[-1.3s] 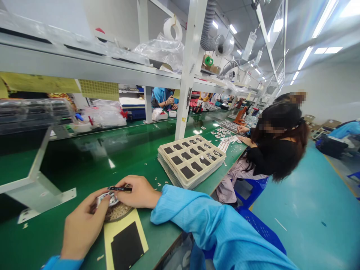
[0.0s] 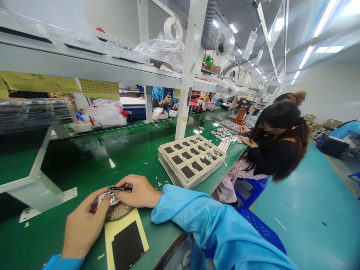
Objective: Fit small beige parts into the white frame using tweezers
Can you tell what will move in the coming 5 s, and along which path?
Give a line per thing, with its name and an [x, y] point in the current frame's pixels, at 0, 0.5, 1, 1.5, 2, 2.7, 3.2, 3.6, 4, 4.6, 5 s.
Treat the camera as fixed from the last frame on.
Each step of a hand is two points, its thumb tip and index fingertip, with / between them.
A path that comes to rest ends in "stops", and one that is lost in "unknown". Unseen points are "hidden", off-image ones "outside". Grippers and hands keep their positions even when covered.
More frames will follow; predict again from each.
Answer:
white plastic frame with dark components: [109, 199] [108, 198] [108, 199] [108, 199] [108, 199] [108, 199] [108, 199] [108, 199] [108, 199] [109, 193] [110, 190]
black tweezers: [121, 188] [121, 189] [121, 188] [121, 189] [121, 189] [121, 189] [120, 189] [120, 188] [121, 188] [126, 184] [128, 182]
left hand: [110, 196]/[109, 191] [110, 195]/[109, 191] [111, 196]/[109, 191] [111, 196]/[109, 190] [111, 196]/[109, 191] [110, 196]/[108, 191] [110, 196]/[109, 190] [110, 196]/[109, 191] [110, 196]/[109, 191] [112, 192]/[108, 184] [122, 196]/[107, 180]
right hand: [115, 193]/[114, 189] [114, 194]/[114, 189] [114, 193]/[114, 189] [115, 194]/[114, 189] [114, 194]/[114, 189] [114, 194]/[114, 189] [114, 194]/[114, 190] [114, 194]/[114, 190] [114, 194]/[114, 189] [115, 187]/[114, 186] [117, 183]/[116, 182]

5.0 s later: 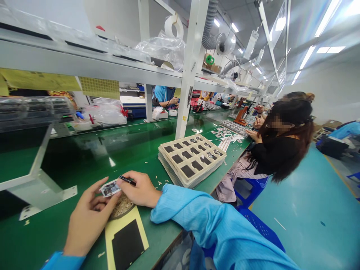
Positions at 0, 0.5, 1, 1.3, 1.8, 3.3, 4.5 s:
left hand: [123, 194]/[107, 178] [122, 194]/[111, 182] stops

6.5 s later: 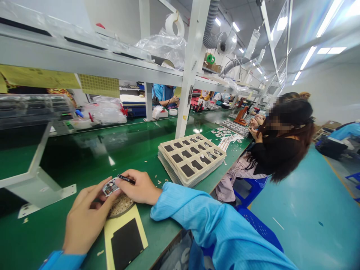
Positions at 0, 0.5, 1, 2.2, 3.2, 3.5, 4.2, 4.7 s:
white plastic frame with dark components: [111, 187] [110, 187] [110, 187] [110, 187] [110, 187] [110, 187] [110, 191] [108, 195]
right hand: [116, 182]/[115, 181] [115, 182]/[115, 181] [115, 182]/[115, 181] [115, 182]/[115, 181] [115, 182]/[115, 181] [115, 182]/[115, 181] [116, 185]/[118, 188] [115, 189]/[117, 187]

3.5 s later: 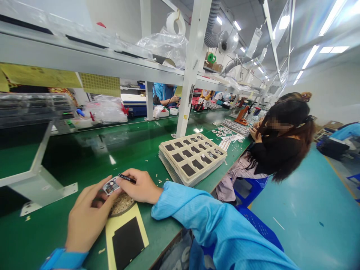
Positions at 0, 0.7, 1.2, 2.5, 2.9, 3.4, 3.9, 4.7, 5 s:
white plastic frame with dark components: [111, 186] [111, 190] [110, 193] [107, 184] [108, 183] [109, 185] [119, 187] stops
left hand: [119, 188]/[113, 178] [120, 192]/[112, 180] [119, 196]/[109, 183] [113, 186]/[110, 179] [111, 187]/[106, 174] [112, 189]/[110, 177] [118, 196]/[119, 178] [121, 188]/[116, 177] [121, 191]/[116, 179]
right hand: [116, 181]/[116, 180] [117, 184]/[119, 186] [116, 187]/[119, 186] [118, 184]/[112, 174] [119, 182]/[113, 174] [119, 182]/[114, 175] [117, 185]/[116, 181] [120, 184]/[116, 185] [120, 186]/[117, 185]

